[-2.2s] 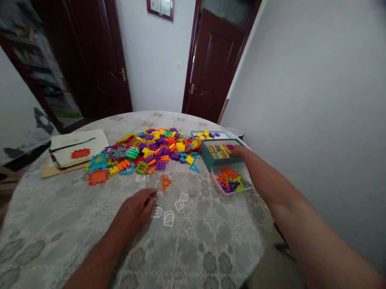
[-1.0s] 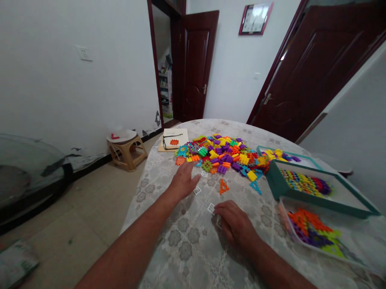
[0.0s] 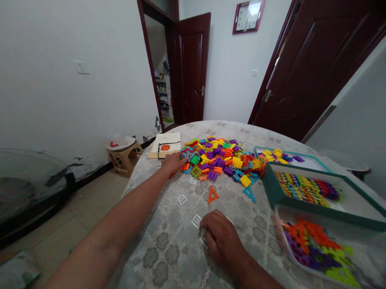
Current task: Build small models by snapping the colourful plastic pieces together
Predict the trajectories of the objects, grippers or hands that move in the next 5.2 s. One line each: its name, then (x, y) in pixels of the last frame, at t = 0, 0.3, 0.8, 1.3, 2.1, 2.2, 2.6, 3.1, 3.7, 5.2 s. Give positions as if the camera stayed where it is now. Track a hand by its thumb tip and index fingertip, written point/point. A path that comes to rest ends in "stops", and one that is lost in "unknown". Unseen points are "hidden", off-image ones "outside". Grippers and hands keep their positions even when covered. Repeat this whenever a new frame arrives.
stack of blue, orange and green gear pieces: hidden hidden hidden hidden (216, 199) (217, 200) (219, 210) (213, 212) (209, 220) (216, 218)
green ridged block: (195, 160) (198, 166) (214, 178) (233, 177) stops
left hand: (188, 158)/(182, 155) (192, 165)/(187, 161) (207, 179)/(203, 178) (227, 200)/(229, 195) (203, 214)/(211, 199) (204, 212)/(209, 198) (204, 211)/(207, 194) (196, 207)/(203, 194) (202, 213)/(211, 204) (202, 212)/(213, 209)
right hand: (210, 232)/(202, 232) (209, 232)/(201, 232) (212, 221)/(205, 216) (221, 218)/(215, 208) (233, 208)/(228, 196) (231, 208)/(226, 199) (223, 209)/(221, 200) (217, 214)/(215, 209) (214, 220)/(211, 216) (217, 223)/(213, 213)

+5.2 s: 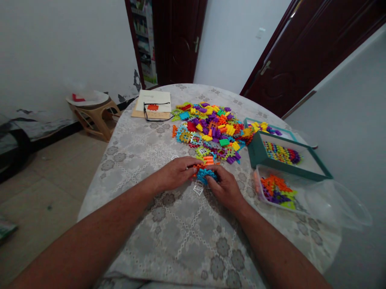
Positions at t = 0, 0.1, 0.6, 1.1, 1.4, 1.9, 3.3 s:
stack of blue, orange and green gear pieces: (206, 175) (205, 176) (218, 168) (217, 168) (213, 170) (211, 170) (208, 169)
left hand: (195, 169)/(206, 166) (195, 170)/(206, 167) (197, 166)/(201, 153) (199, 166)/(206, 159) (206, 170)/(211, 159) (209, 173)/(210, 162) (207, 169)/(212, 159)
right hand: (208, 178)/(205, 170) (207, 179)/(205, 174) (218, 169)/(217, 167) (217, 167)/(216, 164) (214, 170)/(211, 164) (212, 173)/(210, 163) (208, 172)/(206, 163)

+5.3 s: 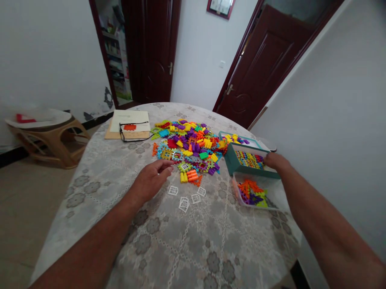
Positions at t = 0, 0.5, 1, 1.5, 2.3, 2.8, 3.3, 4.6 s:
stack of purple and green gear pieces: hidden hidden hidden (202, 172) (191, 177) (190, 178) (188, 179) (193, 176)
green ridged block: (204, 155) (204, 155) (186, 164) stops
left hand: (174, 168)/(174, 165) (173, 178)/(175, 170) (175, 183)/(179, 171) (182, 181)/(184, 174) (190, 184)/(192, 174) (186, 181)/(188, 172) (187, 187)/(193, 173) (174, 165)/(176, 165)

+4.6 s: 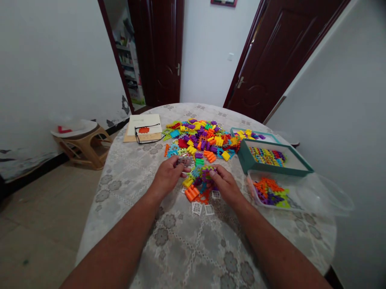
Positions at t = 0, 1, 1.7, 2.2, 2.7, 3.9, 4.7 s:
stack of purple and green gear pieces: (205, 173) (204, 173) (288, 149) hidden hidden hidden hidden
stack of yellow and green gear pieces: (167, 165) (167, 165) (167, 165) (167, 165) (167, 165) (170, 169) (208, 180)
left hand: (185, 163)/(188, 163) (199, 174)/(203, 173) (199, 181)/(200, 171) (198, 178)/(202, 172) (197, 174)/(198, 169) (171, 171)/(167, 165) (207, 192)/(210, 173)
right hand: (210, 171)/(207, 172) (206, 175)/(204, 166) (287, 147)/(294, 143) unknown

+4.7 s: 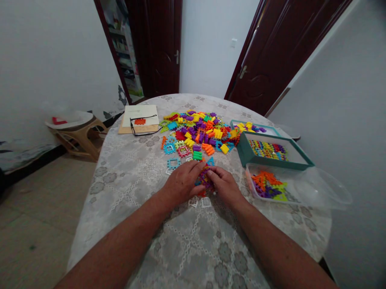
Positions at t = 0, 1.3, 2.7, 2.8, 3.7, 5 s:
stack of yellow and green gear pieces: (205, 174) (214, 170) (210, 169) (222, 162) hidden hidden
orange ridged block: (187, 187) (187, 187) (187, 187) (187, 187) (187, 187) (177, 170)
left hand: (203, 186)/(206, 167) (193, 171)/(193, 159) (203, 173)/(200, 175) (201, 171)/(199, 172) (188, 165)/(187, 165) (177, 174)/(181, 167)
right hand: (208, 172)/(204, 172) (214, 169)/(213, 165) (210, 171)/(207, 166) (221, 164)/(219, 160) (288, 146)/(294, 142) (213, 174)/(212, 172)

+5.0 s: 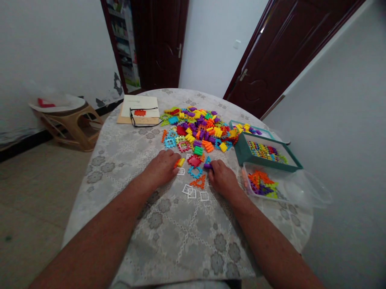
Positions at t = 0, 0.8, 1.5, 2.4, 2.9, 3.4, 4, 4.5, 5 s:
orange ridged block: (177, 165) hidden hidden (235, 135) hidden hidden hidden hidden hidden
yellow ridged block: (181, 162) (180, 162) (207, 170) (248, 135) hidden hidden hidden hidden hidden
purple ridged block: (207, 167) (220, 170) hidden (240, 147) hidden hidden hidden hidden hidden
left hand: (177, 168)/(181, 161) (179, 166)/(183, 158) (205, 182)/(209, 169) (178, 156)/(179, 146) (171, 156)/(172, 149) (169, 159)/(170, 149) (171, 154)/(175, 148) (172, 161)/(176, 161) (173, 161)/(176, 158)
right hand: (212, 170)/(210, 168) (221, 160)/(217, 165) (203, 175)/(196, 169) (236, 137)/(238, 136) (253, 119)/(255, 121) unknown

